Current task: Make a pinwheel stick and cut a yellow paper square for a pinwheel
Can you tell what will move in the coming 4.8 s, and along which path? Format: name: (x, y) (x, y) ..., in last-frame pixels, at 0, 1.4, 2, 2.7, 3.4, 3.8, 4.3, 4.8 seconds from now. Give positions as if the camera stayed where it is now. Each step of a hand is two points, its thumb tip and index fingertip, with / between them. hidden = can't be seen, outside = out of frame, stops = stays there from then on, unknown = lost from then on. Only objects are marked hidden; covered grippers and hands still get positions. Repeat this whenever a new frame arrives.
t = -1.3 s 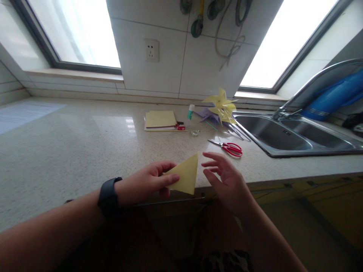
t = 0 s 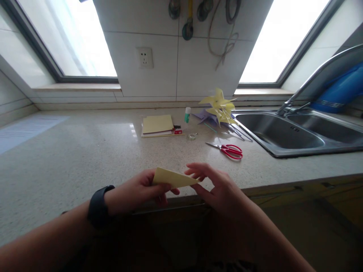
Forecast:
folded yellow paper: (173, 178) (175, 132) (178, 136) (177, 135) (180, 140) stops
red-handled scissors: (226, 150) (218, 129) (217, 135) (216, 133) (217, 136) (216, 138) stops
left hand: (173, 188)/(177, 186) (180, 134)/(181, 135) (181, 137)/(183, 140) (180, 135)/(183, 139) (184, 143)/(188, 148) (185, 144)/(186, 154) stops
right hand: (197, 182)/(190, 167) (224, 127)/(214, 136) (225, 133)/(207, 140) (224, 129)/(217, 142) (226, 132)/(218, 145) (225, 134)/(217, 148) (223, 134)/(219, 146) (221, 135)/(220, 145)

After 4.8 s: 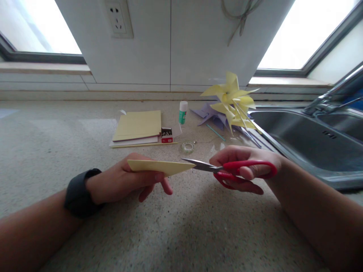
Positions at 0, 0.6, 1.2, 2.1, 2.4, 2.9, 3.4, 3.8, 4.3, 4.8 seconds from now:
folded yellow paper: (162, 167) (163, 170) (165, 171) (168, 172) (168, 174) (169, 175) (171, 178) stops
red-handled scissors: (226, 169) (225, 172) (223, 173) (219, 174) (218, 176) (216, 179) (214, 181) (214, 182) (213, 184) (210, 184)
left hand: (166, 176)/(169, 192) (166, 178)/(168, 194) (167, 178)/(169, 195) (169, 176)/(181, 180) (169, 179)/(183, 184) (170, 180)/(184, 186) (170, 183)/(186, 184) (170, 183)/(190, 176) (169, 185)/(190, 179) (170, 185)/(188, 185)
right hand: (246, 172)/(237, 184) (247, 175)/(236, 187) (238, 179)/(233, 187) (234, 180)/(226, 186) (231, 186)/(225, 185) (230, 186)/(223, 187) (229, 193)/(220, 188) (224, 194)/(219, 187) (219, 201)/(218, 189) (219, 204)/(215, 190)

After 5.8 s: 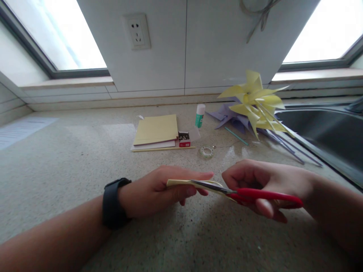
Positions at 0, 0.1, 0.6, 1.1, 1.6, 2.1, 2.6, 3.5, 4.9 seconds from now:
folded yellow paper: (196, 185) (196, 184) (192, 172) (190, 165) (185, 165) (182, 164) (186, 167) (199, 159) (198, 183)
red-handled scissors: (242, 195) (243, 195) (241, 189) (238, 184) (236, 179) (239, 174) (241, 166) (231, 150) (227, 156)
left hand: (195, 192)/(219, 174) (195, 191)/(214, 168) (195, 216)/(206, 157) (183, 204)/(199, 153) (187, 213)/(194, 148) (187, 202)/(186, 158) (185, 175)/(184, 151) (184, 158)/(186, 138) (190, 186)/(216, 175)
right hand: (257, 222)/(246, 202) (262, 224)/(248, 201) (261, 212)/(246, 194) (251, 202)/(242, 187) (246, 194)/(241, 184) (248, 188)/(241, 181) (249, 178)/(239, 176) (211, 162)/(214, 157) (223, 172)/(223, 167)

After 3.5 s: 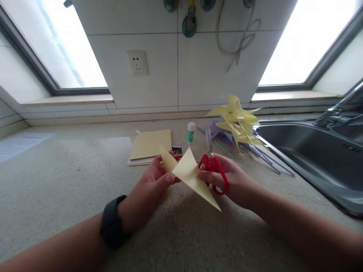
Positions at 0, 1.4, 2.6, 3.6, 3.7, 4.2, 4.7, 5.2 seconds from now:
folded yellow paper: (187, 172) (186, 193) (173, 189) (177, 196) (177, 196) (178, 200) stops
red-handled scissors: (213, 164) (210, 170) (246, 189) (245, 200) (245, 200) (242, 202) stops
left hand: (174, 172)/(177, 153) (179, 197)/(200, 186) (178, 195)/(190, 194) (178, 205)/(194, 189) (178, 203)/(193, 185) (181, 207)/(199, 200) (180, 210)/(201, 200) (180, 210)/(201, 198)
right hand: (196, 175)/(201, 170) (205, 183)/(208, 179) (262, 203)/(248, 199) (271, 221)/(250, 206) (273, 222)/(250, 206) (269, 224)/(248, 207) (268, 227)/(247, 209) (263, 224)/(248, 209)

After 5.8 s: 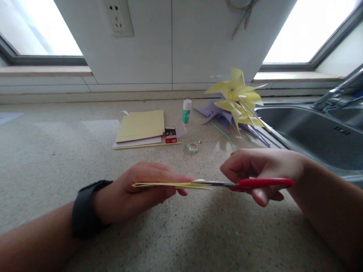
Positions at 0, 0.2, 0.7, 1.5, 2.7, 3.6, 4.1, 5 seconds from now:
folded yellow paper: (172, 184) (172, 187) (172, 190) (181, 193) (182, 199) (196, 177) stops
red-handled scissors: (241, 184) (242, 185) (240, 187) (243, 189) (240, 197) (243, 180) (243, 181) (241, 183)
left hand: (174, 193)/(200, 179) (176, 195)/(199, 189) (176, 197)/(199, 195) (175, 205)/(205, 184) (179, 213)/(207, 189) (169, 175)/(177, 170) (171, 179)/(180, 172) (174, 183)/(186, 176)
right hand: (268, 210)/(250, 190) (267, 209)/(248, 191) (268, 218)/(249, 194) (270, 221)/(249, 193) (266, 239)/(248, 199) (264, 206)/(251, 181) (260, 208)/(250, 184) (260, 212)/(248, 186)

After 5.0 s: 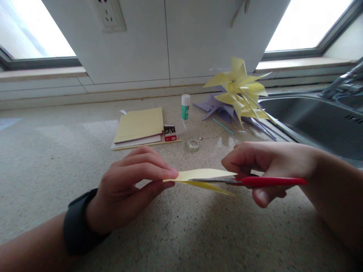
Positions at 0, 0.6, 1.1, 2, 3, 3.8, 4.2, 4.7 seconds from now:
folded yellow paper: (199, 179) (198, 180) (196, 183) (171, 151) (172, 155) (172, 155) (172, 156) (173, 161)
red-handled scissors: (246, 181) (242, 180) (240, 180) (266, 153) (263, 153) (263, 154) (263, 153) (265, 156)
left hand: (172, 185)/(185, 177) (173, 183)/(182, 180) (172, 182)/(186, 173) (160, 151)/(161, 147) (161, 153)/(161, 151) (161, 153)/(161, 152) (161, 154)/(160, 155) (163, 157)/(164, 157)
right hand: (270, 214)/(254, 185) (267, 215)/(254, 183) (260, 214)/(253, 182) (278, 169)/(268, 163) (277, 168)/(266, 165) (278, 167)/(263, 166) (280, 167)/(265, 166) (282, 172)/(265, 168)

